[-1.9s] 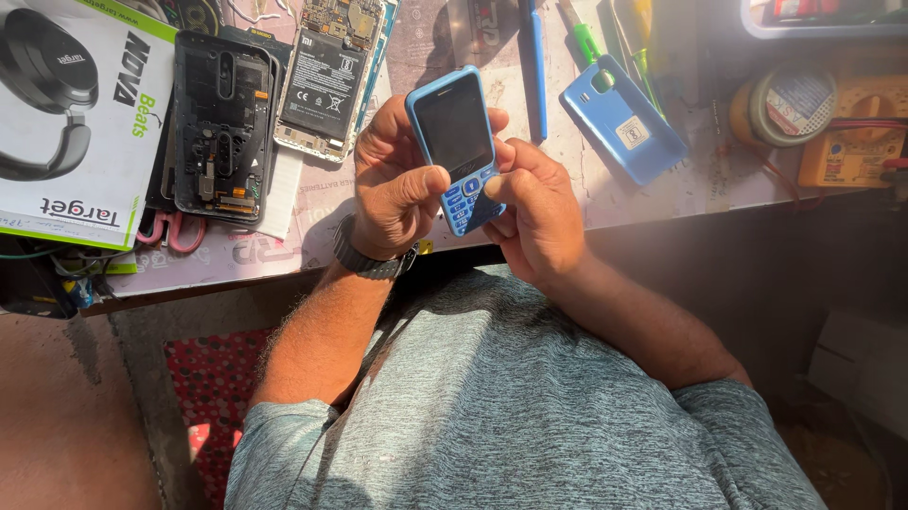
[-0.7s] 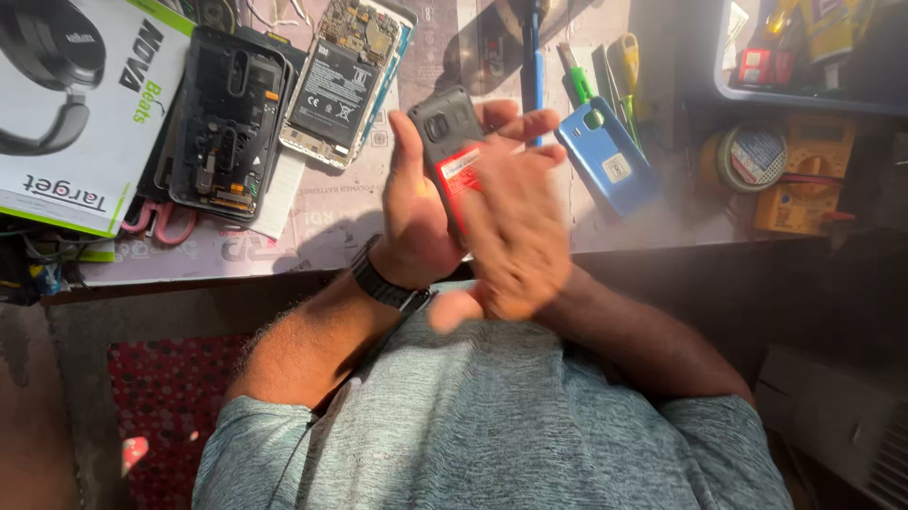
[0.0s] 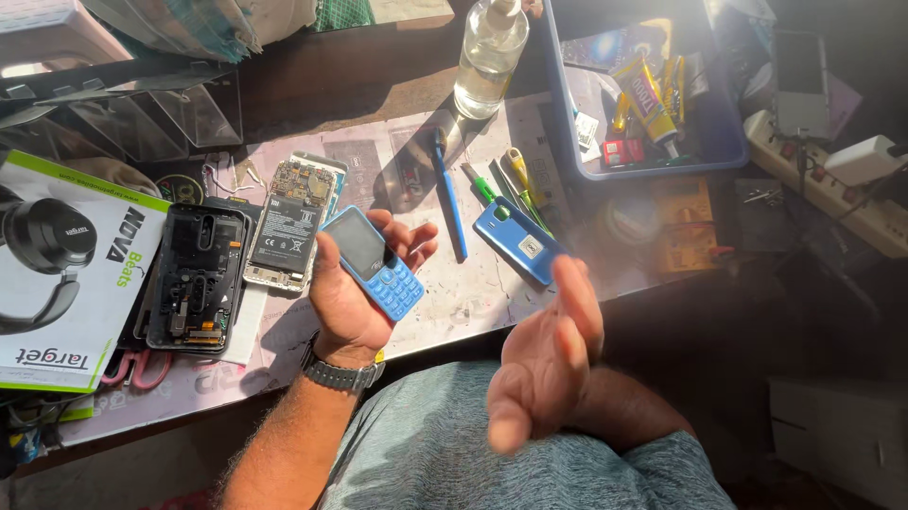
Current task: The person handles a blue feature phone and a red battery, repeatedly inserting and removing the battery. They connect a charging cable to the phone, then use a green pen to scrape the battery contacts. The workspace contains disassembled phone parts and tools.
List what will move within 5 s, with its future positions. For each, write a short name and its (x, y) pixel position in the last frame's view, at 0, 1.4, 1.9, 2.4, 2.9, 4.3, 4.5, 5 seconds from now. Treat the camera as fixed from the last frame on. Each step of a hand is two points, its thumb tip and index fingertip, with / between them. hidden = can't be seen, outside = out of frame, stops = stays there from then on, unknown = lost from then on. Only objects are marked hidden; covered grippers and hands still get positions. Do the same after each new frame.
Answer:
blue feature phone: (372, 264) (438, 258) (434, 258) (475, 260) (538, 278) (507, 271) (509, 276) (427, 255)
black charging cable: hidden hidden hidden hidden (684, 442) (561, 305) (550, 311) (492, 311)
left hand: (321, 233)/(392, 218) (422, 239)/(442, 226) (432, 237)/(446, 222) (473, 259)/(487, 241) (544, 294)/(561, 268) (531, 297)/(532, 265) (532, 301)/(532, 268) (410, 228)/(441, 220)

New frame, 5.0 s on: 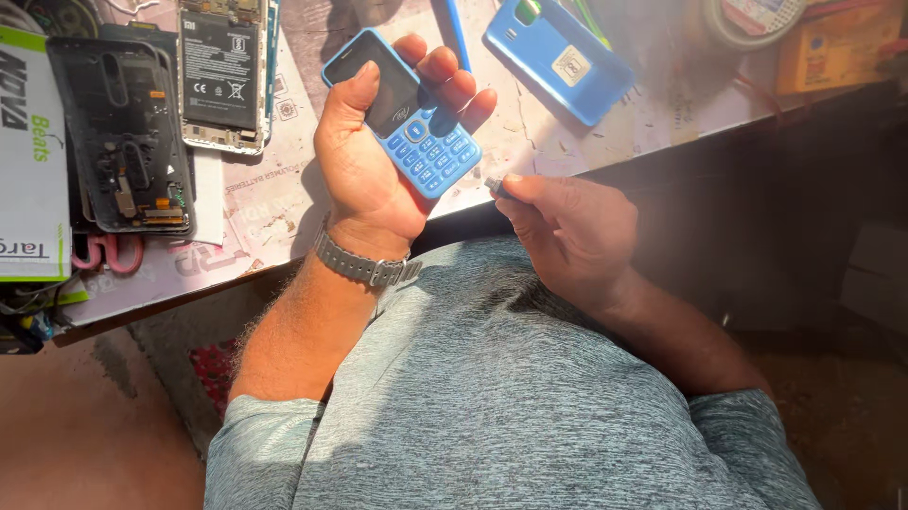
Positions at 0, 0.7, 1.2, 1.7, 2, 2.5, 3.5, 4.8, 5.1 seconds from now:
blue feature phone: (402, 113) (426, 108) (416, 98) (420, 91) (425, 73) outside outside outside outside
black charging cable: (499, 188) (476, 183) (489, 170) (491, 166) (511, 178) (575, 156) (576, 130) (568, 135) (568, 136)
left hand: (366, 73)/(414, 52) (389, 59)/(438, 50) (374, 59)/(420, 38) (378, 57)/(425, 33) (355, 20)/(436, 14) outside outside outside outside
right hand: (504, 204)/(512, 185) (482, 198)/(491, 184) (492, 185)/(501, 170) (493, 176)/(499, 168) (499, 202)/(538, 160) (403, 280)/(410, 247) (422, 251)/(426, 217) stops

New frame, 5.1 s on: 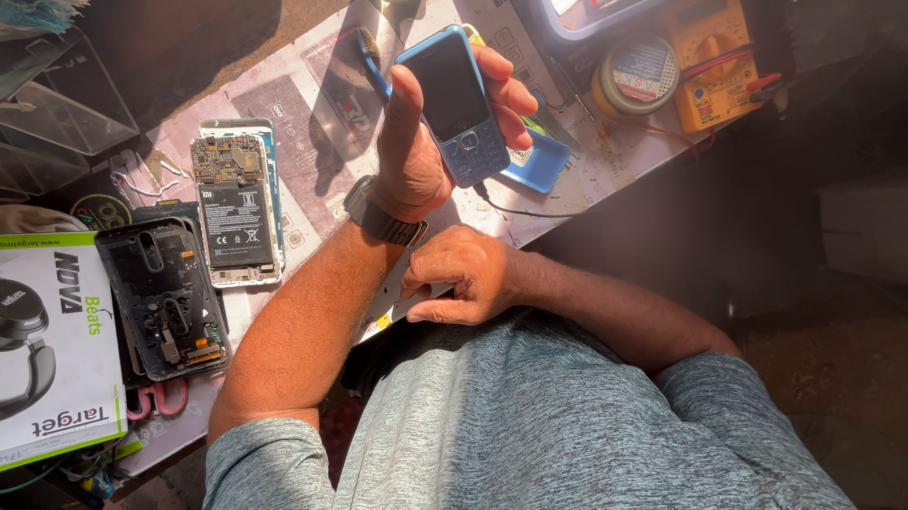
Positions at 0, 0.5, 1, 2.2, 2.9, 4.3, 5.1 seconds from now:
blue feature phone: (453, 106) (450, 106) (463, 105) (475, 114) (534, 79) (522, 87) (520, 87)
black charging cable: (511, 211) (508, 209) (508, 209) (511, 202) (549, 179) (542, 185) (542, 185)
left hand: (390, 78)/(497, 81) (390, 80)/(496, 85) (391, 65)/(499, 83) (410, 72)/(514, 73) (516, 116)/(522, 58) (518, 113)/(525, 80) (517, 113)/(525, 81)
right hand: (415, 325)/(414, 298) (416, 322)/(414, 295) (524, 170)/(530, 155) (512, 146)/(496, 113) (564, 114)/(561, 104) (557, 121)/(554, 113) (554, 123)/(552, 114)

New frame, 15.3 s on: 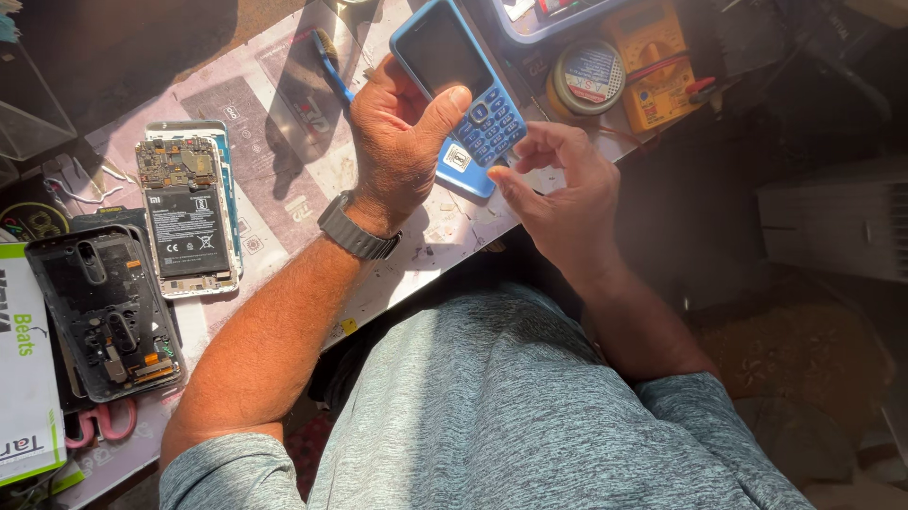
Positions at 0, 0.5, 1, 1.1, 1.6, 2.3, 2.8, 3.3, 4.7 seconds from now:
blue feature phone: (457, 82) (463, 84) (479, 108) (475, 107) (516, 129) (522, 125) (489, 109) (505, 120) (495, 113)
red phone battery: hidden hidden hidden (488, 134) (513, 161) (516, 164) (593, 134) (580, 146) (572, 148)
black charging cable: (514, 164) (531, 178) (553, 196) (544, 201) (503, 224) (500, 224) (500, 214) (509, 217) (511, 211)
left hand: (459, 98)/(452, 68) (467, 96)/(421, 33) (479, 111)/(462, 34) (463, 97)/(493, 39) (479, 102)/(528, 128) (499, 99)/(541, 134) (491, 84)/(529, 90) (495, 89)/(541, 102) (501, 92)/(520, 95)
right hand: (485, 175)/(524, 130) (493, 174)/(521, 145) (501, 177)/(516, 146) (490, 193)/(499, 168) (533, 166)/(527, 127) (508, 168)/(532, 133) (610, 112)/(586, 94) (597, 124)/(564, 107) (595, 127)/(560, 112)

